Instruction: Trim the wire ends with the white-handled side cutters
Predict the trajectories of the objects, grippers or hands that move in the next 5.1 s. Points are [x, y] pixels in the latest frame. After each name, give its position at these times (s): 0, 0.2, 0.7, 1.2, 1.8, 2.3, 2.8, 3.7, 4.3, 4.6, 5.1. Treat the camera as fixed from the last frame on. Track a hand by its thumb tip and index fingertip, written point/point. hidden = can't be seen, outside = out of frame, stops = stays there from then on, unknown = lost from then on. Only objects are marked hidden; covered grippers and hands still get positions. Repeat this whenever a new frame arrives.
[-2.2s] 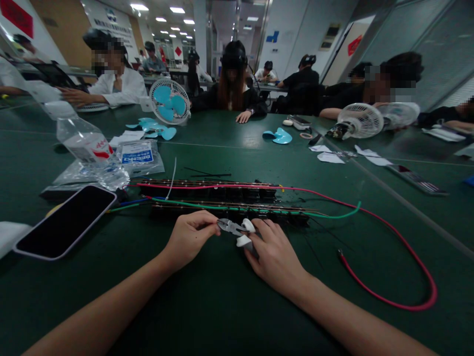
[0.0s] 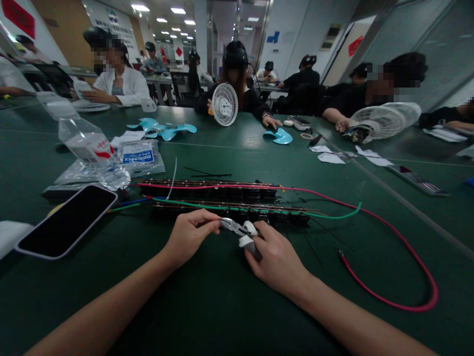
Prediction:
white-handled side cutters: [242, 231] [245, 228] [247, 223] [249, 226] [245, 233] stops
left hand: [219, 222]/[223, 222] [222, 223]/[224, 222] [217, 220]/[220, 219] [219, 220]/[226, 217] [222, 229]/[233, 232] [222, 230]/[231, 235] [223, 230]/[229, 236] [223, 230]/[229, 236] [223, 230]/[229, 237] [223, 229]/[229, 234] [221, 229]/[231, 231]
right hand: [249, 245]/[248, 246] [251, 242]/[249, 238] [253, 240]/[250, 239] [254, 240]/[247, 231] [256, 248]/[249, 236] [253, 248]/[247, 237] [253, 248]/[246, 235] [252, 245]/[248, 235] [251, 244]/[250, 243] [253, 243]/[252, 243] [255, 245]/[247, 234]

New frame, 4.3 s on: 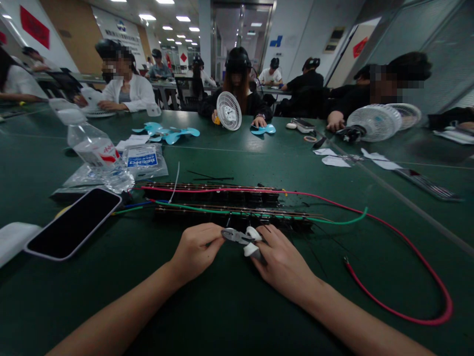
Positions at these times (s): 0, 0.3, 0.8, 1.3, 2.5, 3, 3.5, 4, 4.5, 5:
right hand: [253, 249]/[252, 249] [255, 248]/[254, 249] [256, 251]/[249, 239] stops

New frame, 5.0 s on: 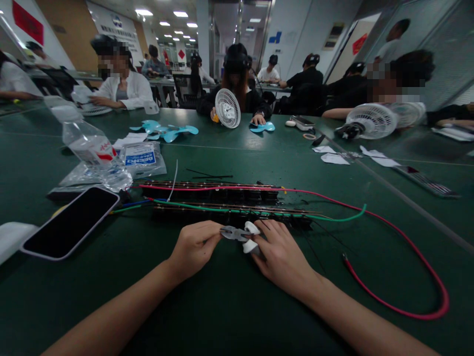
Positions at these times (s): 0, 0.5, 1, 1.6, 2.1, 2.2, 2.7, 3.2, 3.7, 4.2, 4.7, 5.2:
right hand: [253, 246]/[248, 237] [253, 248]/[248, 237] [253, 249]/[248, 238] [252, 248]/[249, 237] [253, 247]/[250, 238] [252, 247]/[250, 241] [252, 247]/[252, 247] [254, 248]/[248, 235] [254, 247]/[247, 235] [254, 247]/[247, 235] [252, 246]/[248, 237] [251, 245]/[252, 242]

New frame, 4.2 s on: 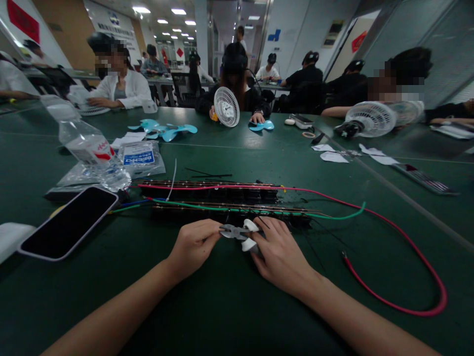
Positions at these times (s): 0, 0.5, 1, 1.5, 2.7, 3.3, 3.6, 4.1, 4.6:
right hand: [254, 246]/[247, 234] [252, 245]/[248, 236] [251, 244]/[251, 241] [252, 244]/[253, 244] [253, 247]/[247, 234] stops

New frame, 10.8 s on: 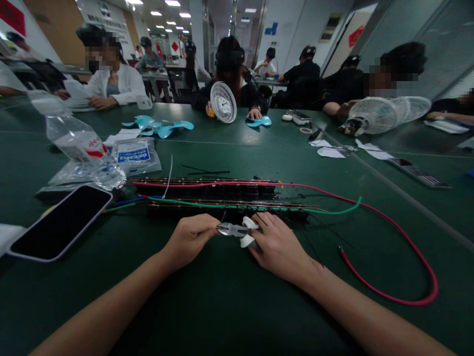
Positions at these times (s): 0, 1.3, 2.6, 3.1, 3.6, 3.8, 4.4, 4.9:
left hand: [218, 227]/[225, 233] [217, 227]/[223, 232] [217, 227]/[223, 233] [217, 227]/[223, 233] [217, 225]/[223, 231] [217, 226]/[223, 230] stops

